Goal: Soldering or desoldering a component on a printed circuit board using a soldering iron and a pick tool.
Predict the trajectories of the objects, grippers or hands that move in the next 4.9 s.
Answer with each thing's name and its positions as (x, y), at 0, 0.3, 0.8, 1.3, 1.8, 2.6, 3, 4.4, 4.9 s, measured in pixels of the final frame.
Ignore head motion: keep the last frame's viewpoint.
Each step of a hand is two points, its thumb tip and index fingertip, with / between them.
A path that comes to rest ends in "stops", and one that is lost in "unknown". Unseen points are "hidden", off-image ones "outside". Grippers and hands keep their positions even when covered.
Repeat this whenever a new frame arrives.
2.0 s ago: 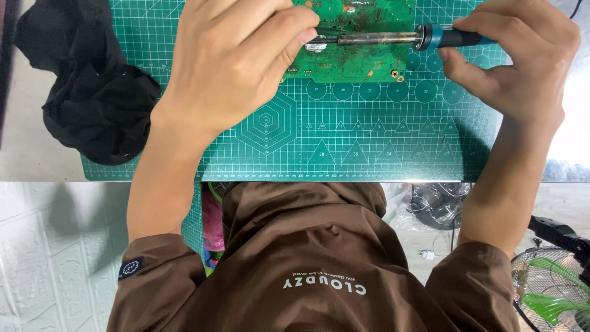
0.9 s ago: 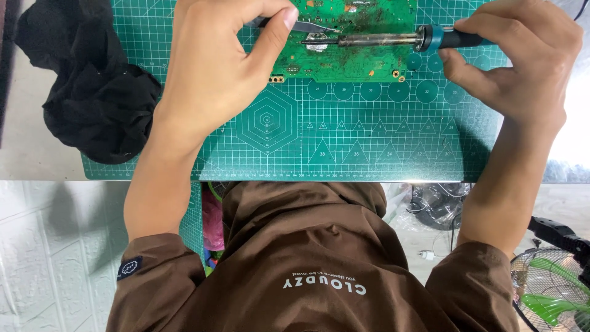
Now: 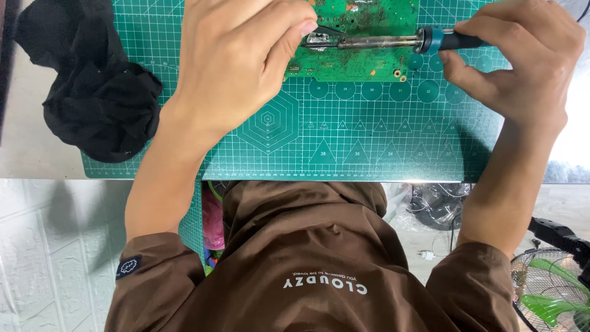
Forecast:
soldering iron with teal and black handle: (420, 41) (420, 40) (419, 42) (416, 45) (416, 47) (412, 50) (411, 49) (452, 43) (453, 41)
black tweezer-like pick tool: (320, 29) (322, 34) hidden hidden hidden hidden hidden (288, 33) (290, 36)
left hand: (308, 12)/(301, 24) (306, 3)/(296, 37) (320, 14)/(292, 67) (328, 38)/(311, 66) (328, 46)/(313, 76) (319, 34)/(311, 66) (313, 14)/(309, 43) (289, 4)/(291, 38) (300, 6)/(297, 35)
right hand: (439, 52)/(460, 29) (440, 48)/(460, 29) (437, 53)/(459, 30) (435, 57)/(455, 31) (435, 58)/(452, 34) (427, 59)/(445, 38) (427, 57)/(447, 37) (478, 48)/(494, 28) (482, 41)/(496, 23)

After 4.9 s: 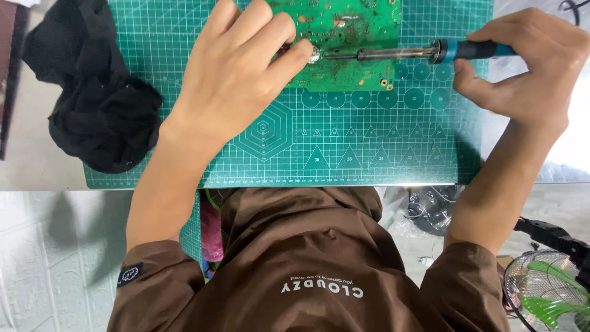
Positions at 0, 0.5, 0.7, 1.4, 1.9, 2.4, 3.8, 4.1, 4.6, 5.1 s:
soldering iron with teal and black handle: (435, 52) (423, 44) (422, 44) (437, 46) (406, 58) (402, 59) (398, 59) stops
black tweezer-like pick tool: (283, 50) (292, 45) (289, 44) (307, 48) hidden hidden hidden hidden (268, 77) (281, 88)
thin copper-brown rod: hidden outside outside outside outside (237, 9) stops
left hand: (291, 23)/(289, 49) (301, 22)/(298, 48) (304, 20)/(298, 47) (295, 37)/(291, 36) (296, 19)/(300, 44) (309, 37)/(304, 65) (312, 28)/(296, 50) (304, 33)/(304, 46) (318, 45)/(312, 43) (329, 59)/(325, 61)
right hand: (462, 52)/(474, 35) (440, 51)/(457, 34) (441, 48)/(456, 31) (458, 51)/(473, 31) (426, 59)/(438, 48) (421, 61)/(433, 50) (415, 67)/(433, 48) stops

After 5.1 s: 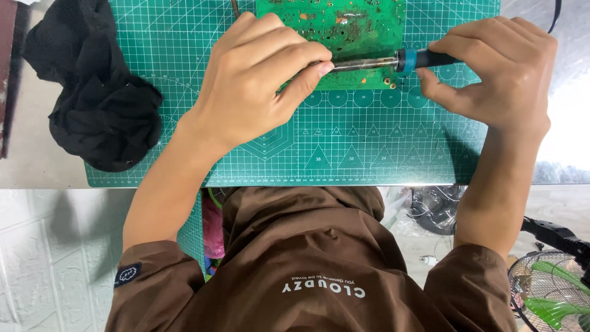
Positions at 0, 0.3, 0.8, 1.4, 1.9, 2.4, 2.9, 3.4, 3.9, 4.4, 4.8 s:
black tweezer-like pick tool: (280, 90) (284, 98) (312, 76) (315, 89) (315, 97) (314, 98) (313, 98) (313, 97) (313, 97) (312, 75) (314, 80)
left hand: (328, 62)/(324, 63) (336, 73)/(328, 73) (331, 69)/(323, 69) (329, 79)/(326, 79) (329, 81)/(324, 84) (328, 79)/(325, 84) (327, 82)/(326, 84) (324, 76)/(323, 85) (329, 79)/(325, 84) (329, 69)/(319, 75) (330, 67)/(321, 78)

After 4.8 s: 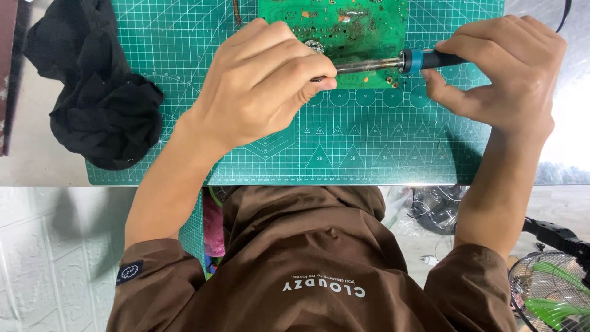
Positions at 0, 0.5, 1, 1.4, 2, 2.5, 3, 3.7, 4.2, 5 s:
soldering iron with teal and black handle: (406, 62) (406, 62) (404, 62) (403, 62) (395, 60) (391, 59) (392, 59) (396, 62) stops
black tweezer-like pick tool: (317, 79) (318, 80) (319, 81) (320, 81) (316, 76) (318, 79) (299, 76) (292, 62) (308, 67) (318, 70)
left hand: (333, 66)/(324, 78) (333, 65)/(324, 77) (334, 63)/(323, 78) (331, 61)/(323, 79) (327, 59)/(319, 75) (321, 56)/(319, 76) (311, 74)/(314, 68) (305, 61)/(303, 60) (319, 66)/(314, 68) (327, 66)/(320, 73)
right hand: (424, 68)/(441, 48) (422, 72)/(440, 48) (422, 68)/(441, 48) (419, 71)/(439, 48) (412, 70)/(432, 49) (411, 70)/(428, 48) (411, 69)/(429, 46) (413, 67)/(431, 51) stops

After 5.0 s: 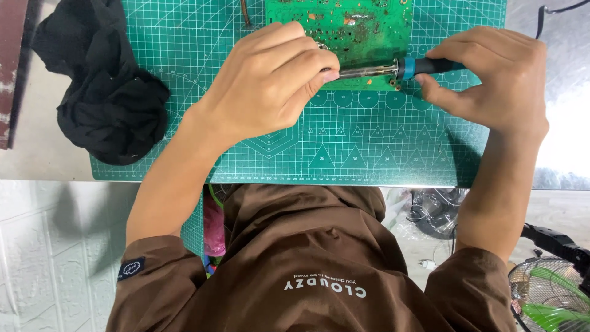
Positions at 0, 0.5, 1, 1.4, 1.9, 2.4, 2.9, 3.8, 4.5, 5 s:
soldering iron with teal and black handle: (398, 68) (398, 71) (397, 73) (396, 73) (402, 65) (416, 62) (433, 49) (432, 52) (422, 53) (423, 52)
black tweezer-like pick tool: (325, 70) (332, 86) (332, 85) (329, 82) (318, 68) (318, 69) (321, 69) (323, 52) (308, 40) (294, 24)
thin copper-brown rod: (244, 13) (244, 13) (244, 13) (244, 13) (244, 13) (244, 13) (244, 13) (244, 13) (209, 0) (197, 27)
left hand: (335, 66)/(327, 73) (329, 60)/(327, 82) (332, 63)/(325, 82) (330, 66)/(324, 79) (328, 52)/(321, 61) (317, 40)/(315, 52) (313, 40)/(308, 58) (326, 45)/(312, 56) (320, 41)/(312, 46) (304, 26)/(302, 30)
right hand: (417, 73)/(432, 58) (418, 73)/(431, 59) (415, 77)/(431, 62) (414, 79)/(430, 60) (421, 70)/(436, 55) (435, 68)/(452, 51) (452, 56)/(474, 39) (453, 55)/(471, 42) (442, 54)/(459, 44) (440, 55)/(459, 41)

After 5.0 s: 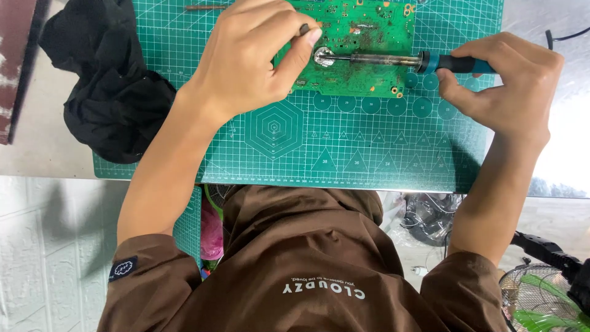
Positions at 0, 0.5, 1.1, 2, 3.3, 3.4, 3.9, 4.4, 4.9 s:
soldering iron with teal and black handle: (422, 62) (418, 63) (405, 69) (402, 72) (405, 68) (406, 68) (405, 68) (405, 70) (405, 79)
black tweezer-like pick tool: (305, 30) (308, 28) (312, 33) (312, 34) (306, 26) (307, 27) (303, 38) (313, 55) (315, 51)
left hand: (315, 33)/(311, 37) (307, 16)/(313, 27) (311, 17)/(299, 38) (312, 21)/(325, 7) (314, 22)/(322, 13) (312, 23)/(321, 15) (296, 5)/(285, 36) (320, 39)/(325, 49) (324, 45)/(329, 48)
right hand: (438, 65)/(457, 53) (436, 66)/(452, 55) (420, 77)/(440, 65) (413, 75)/(436, 67) (419, 64)/(441, 66) (419, 65)/(442, 66) (420, 64)/(441, 66) (419, 69)/(440, 64) (421, 83)/(439, 72)

